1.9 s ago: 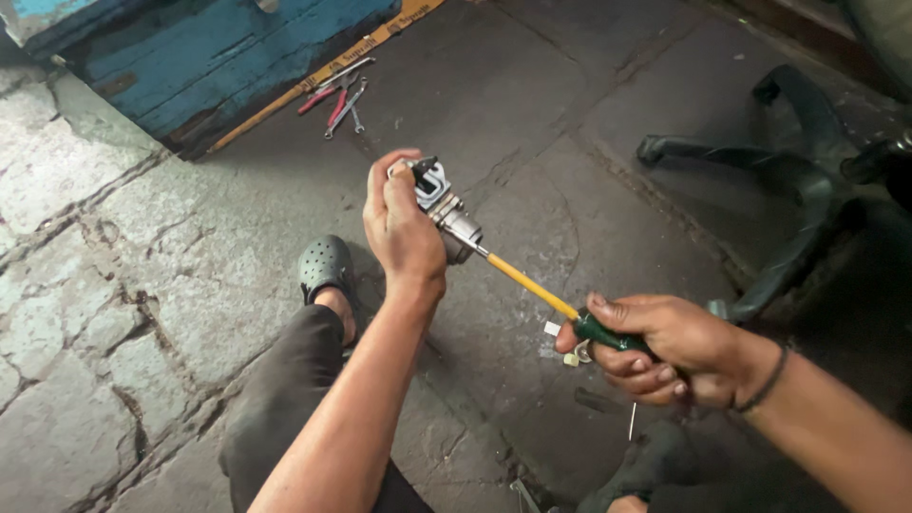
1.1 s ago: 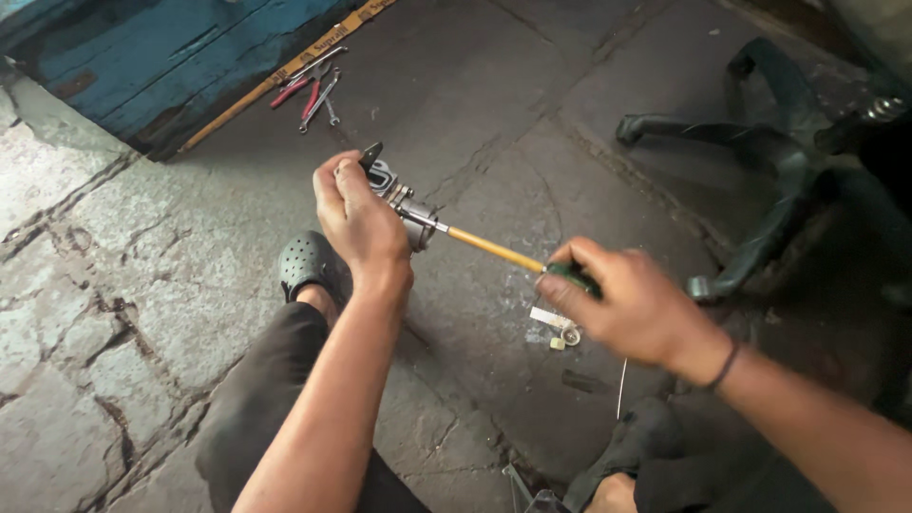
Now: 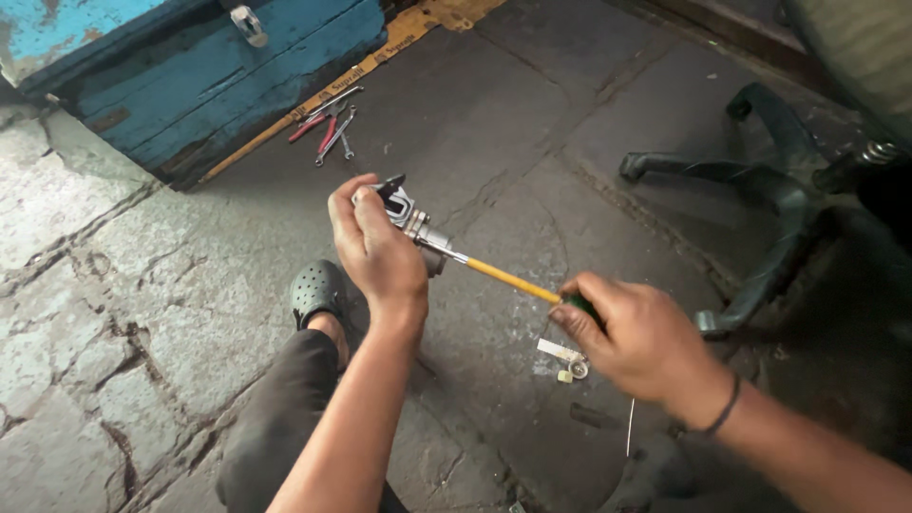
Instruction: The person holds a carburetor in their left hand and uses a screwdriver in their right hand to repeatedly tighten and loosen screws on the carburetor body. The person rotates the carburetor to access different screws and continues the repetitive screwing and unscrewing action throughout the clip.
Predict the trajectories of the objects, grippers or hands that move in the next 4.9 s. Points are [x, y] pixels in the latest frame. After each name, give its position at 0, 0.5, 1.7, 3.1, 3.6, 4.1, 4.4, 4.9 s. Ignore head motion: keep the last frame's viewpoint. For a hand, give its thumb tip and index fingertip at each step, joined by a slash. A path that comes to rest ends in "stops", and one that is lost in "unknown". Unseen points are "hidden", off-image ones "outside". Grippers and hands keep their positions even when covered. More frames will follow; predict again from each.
silver metal carburetor: [415, 227] [419, 234] [419, 228] [445, 228] [412, 222] [403, 229] [409, 230] [418, 235]
yellow screwdriver with green handle: [539, 292] [542, 314] [543, 294] [509, 374] [597, 292] [574, 303] [562, 303] [557, 304]
left hand: [361, 191]/[375, 178] [367, 198]/[382, 183] [369, 195]/[384, 185] [397, 189]/[428, 177] [356, 185]/[395, 184] [366, 206]/[397, 199] [370, 205]/[401, 201] [381, 205]/[408, 205]
right hand: [557, 315]/[564, 317] [567, 313]/[558, 325] [540, 313]/[573, 303] [529, 350]/[543, 417] [611, 341]/[608, 317] [594, 345]/[591, 303] [587, 346]/[581, 304] [583, 345]/[576, 304]

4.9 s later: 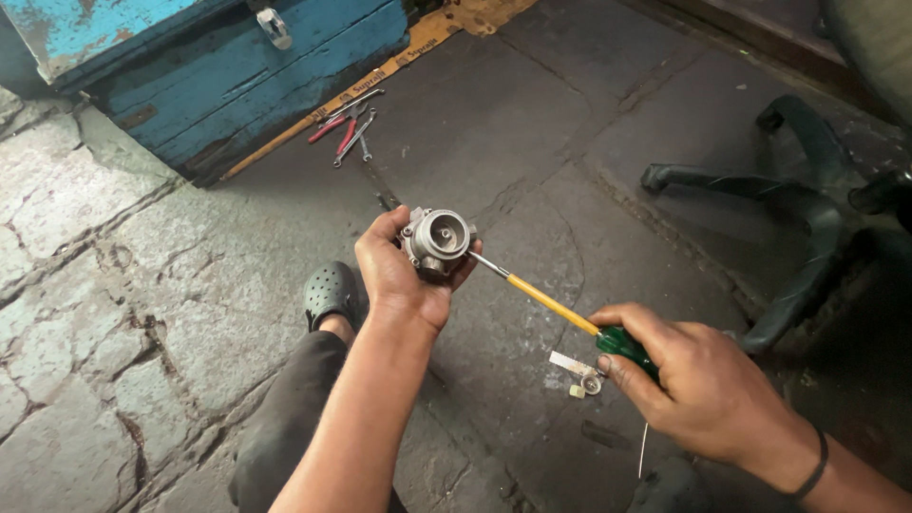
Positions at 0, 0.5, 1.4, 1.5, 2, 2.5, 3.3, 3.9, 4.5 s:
silver metal carburetor: [436, 242] [442, 247] [446, 235] [441, 236] [433, 233] [442, 233] [419, 221] [440, 234] [449, 236]
yellow screwdriver with green handle: [576, 319] [581, 318] [586, 309] [582, 310] [559, 316] [570, 306] [548, 344] [569, 323] [563, 318]
left hand: [400, 211]/[426, 211] [407, 207]/[420, 213] [422, 199]/[431, 200] [412, 197]/[425, 202] [403, 206]/[421, 204] [425, 196]/[429, 197] [365, 185]/[437, 173] [413, 193]/[428, 206] [424, 192]/[441, 212]
right hand: [601, 364]/[596, 321] [608, 355]/[598, 313] [617, 343]/[629, 306] [613, 344]/[626, 309] [608, 352]/[615, 321] [618, 338]/[631, 325] [581, 394]/[586, 346] [611, 365]/[608, 324] [600, 361]/[600, 322]

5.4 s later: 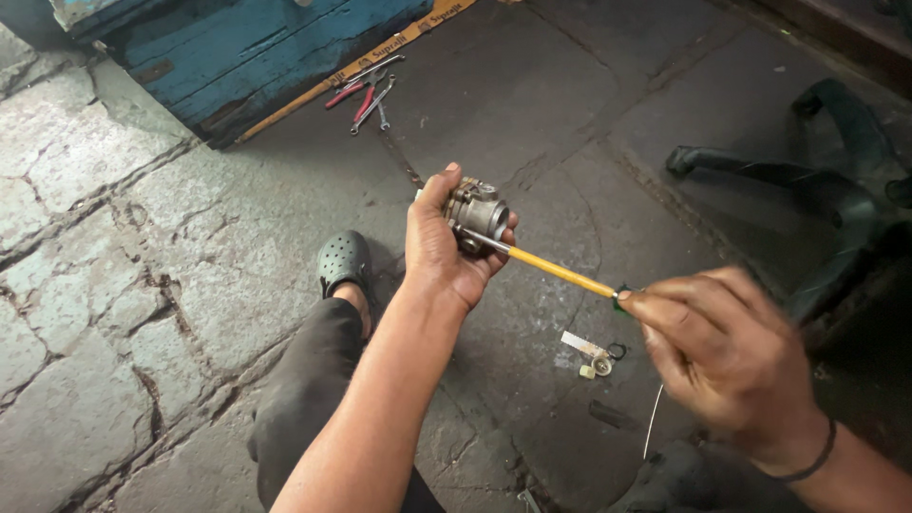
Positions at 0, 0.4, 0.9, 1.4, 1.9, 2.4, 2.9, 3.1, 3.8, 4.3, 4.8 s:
yellow screwdriver with green handle: [589, 284] [592, 283] [596, 287] [597, 290] [600, 308] [592, 290] [589, 304] [596, 287] [597, 289] [590, 308] [583, 305]
left hand: [452, 165]/[476, 189] [456, 168]/[476, 192] [464, 174]/[475, 186] [467, 177]/[476, 191] [479, 180]/[487, 194] [457, 177]/[469, 193] stops
right hand: [636, 323]/[636, 300] [636, 324]/[639, 283] [632, 322]/[653, 289] [628, 324]/[648, 290] [649, 316]/[633, 325] [626, 325]/[637, 289] [634, 337]/[629, 305] [632, 327]/[640, 295] [637, 330]/[641, 305] [631, 329]/[609, 309] [616, 335]/[594, 305]

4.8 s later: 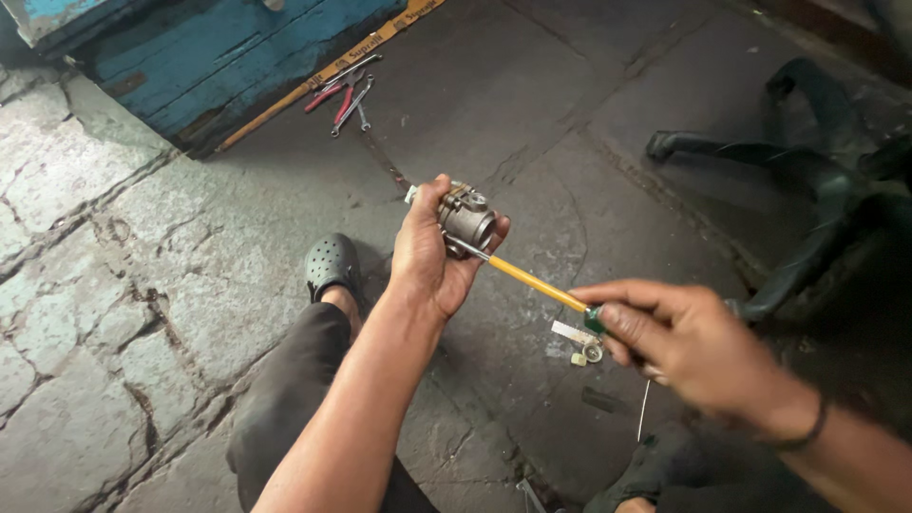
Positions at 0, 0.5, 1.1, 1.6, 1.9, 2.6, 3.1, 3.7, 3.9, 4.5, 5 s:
silver metal carburetor: [460, 217] [450, 217] [457, 220] [449, 222] [450, 218] [450, 221] [446, 223] [447, 218] [447, 217] [437, 210] [445, 225]
yellow screwdriver with green handle: [566, 299] [558, 276] [563, 301] [547, 302] [550, 307] [548, 302] [548, 312] [534, 303] [538, 313] [542, 308] [548, 286]
left hand: [442, 175]/[455, 189] [427, 178]/[437, 188] [436, 182]/[442, 191] [429, 181]/[440, 192] [429, 180]/[440, 191] [429, 181]/[439, 193] [429, 185]/[438, 196] [424, 177]/[435, 189] [424, 175]/[435, 185] [412, 166]/[428, 178] [422, 182]/[434, 198]
right hand: [599, 328]/[577, 299] [590, 315]/[574, 276] [596, 320]/[592, 279] [582, 343]/[558, 307] [589, 324]/[556, 303] [587, 349]/[546, 303] [580, 326]/[558, 308] [562, 334]/[536, 292] [560, 322]/[528, 302] [580, 336]/[569, 294] [586, 333]/[543, 291]

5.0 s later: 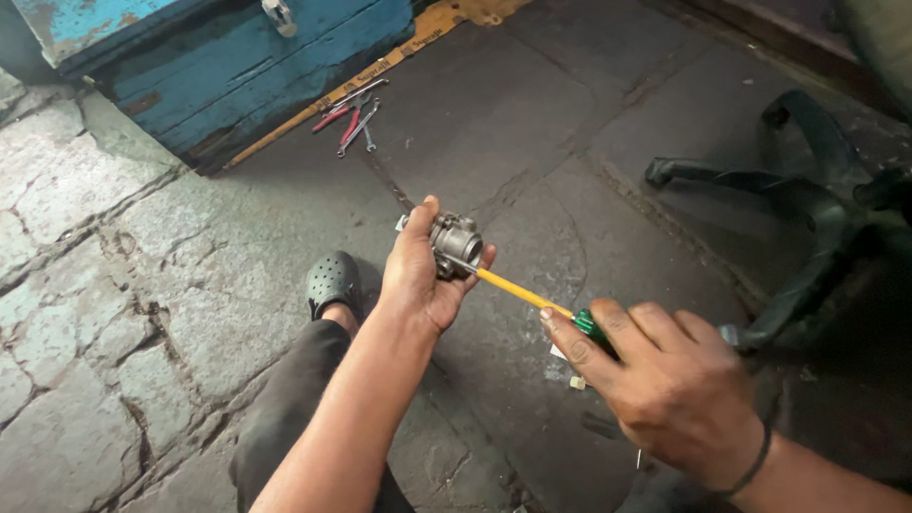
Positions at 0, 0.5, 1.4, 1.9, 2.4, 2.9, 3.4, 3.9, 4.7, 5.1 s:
yellow screwdriver with green handle: [554, 308] [534, 319] [576, 301] [571, 296] [582, 284] [586, 275] [588, 275] [578, 275] [574, 307] [575, 288]
left hand: [430, 202]/[441, 217] [424, 199]/[436, 213] [423, 195]/[434, 203] [437, 199]/[444, 211] [441, 199]/[449, 213] [439, 201]/[452, 214] [442, 204]/[449, 217] [433, 205]/[449, 222] [450, 206]/[453, 218] [448, 214]/[456, 225]
right hand: [591, 355]/[549, 312] [566, 364]/[536, 319] [610, 338]/[587, 290] [602, 343]/[582, 296] [624, 316]/[585, 291] [633, 314]/[583, 288] [637, 310]/[590, 286] [619, 308]/[581, 286] [601, 343]/[592, 312] [603, 323]/[615, 292]

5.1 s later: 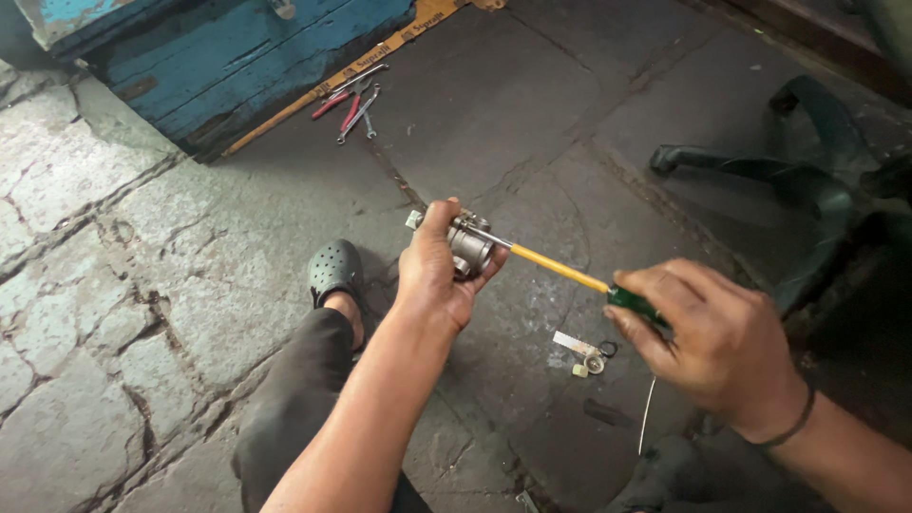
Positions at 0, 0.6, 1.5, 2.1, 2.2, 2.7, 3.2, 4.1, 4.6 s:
silver metal carburetor: [463, 244] [458, 231] [453, 242] [459, 239] [458, 238] [457, 235] [458, 227] [449, 225] [457, 227]
yellow screwdriver with green handle: [586, 279] [580, 270] [579, 276] [586, 282] [590, 271] [582, 286] [574, 298] [579, 261] [586, 265]
left hand: [453, 203]/[461, 215] [447, 189]/[453, 201] [443, 200]/[451, 212] [447, 197]/[455, 207] [444, 200]/[452, 208] [444, 192]/[453, 204] [443, 193]/[452, 197] [435, 187]/[441, 194] [444, 189]/[451, 196]
right hand: [614, 315]/[627, 283] [612, 303]/[618, 268] [598, 311]/[610, 285] [608, 317]/[617, 277] [618, 307]/[626, 268] [613, 292]/[608, 289] [598, 302]/[591, 319] [602, 285]/[614, 286] [587, 305]/[622, 289]

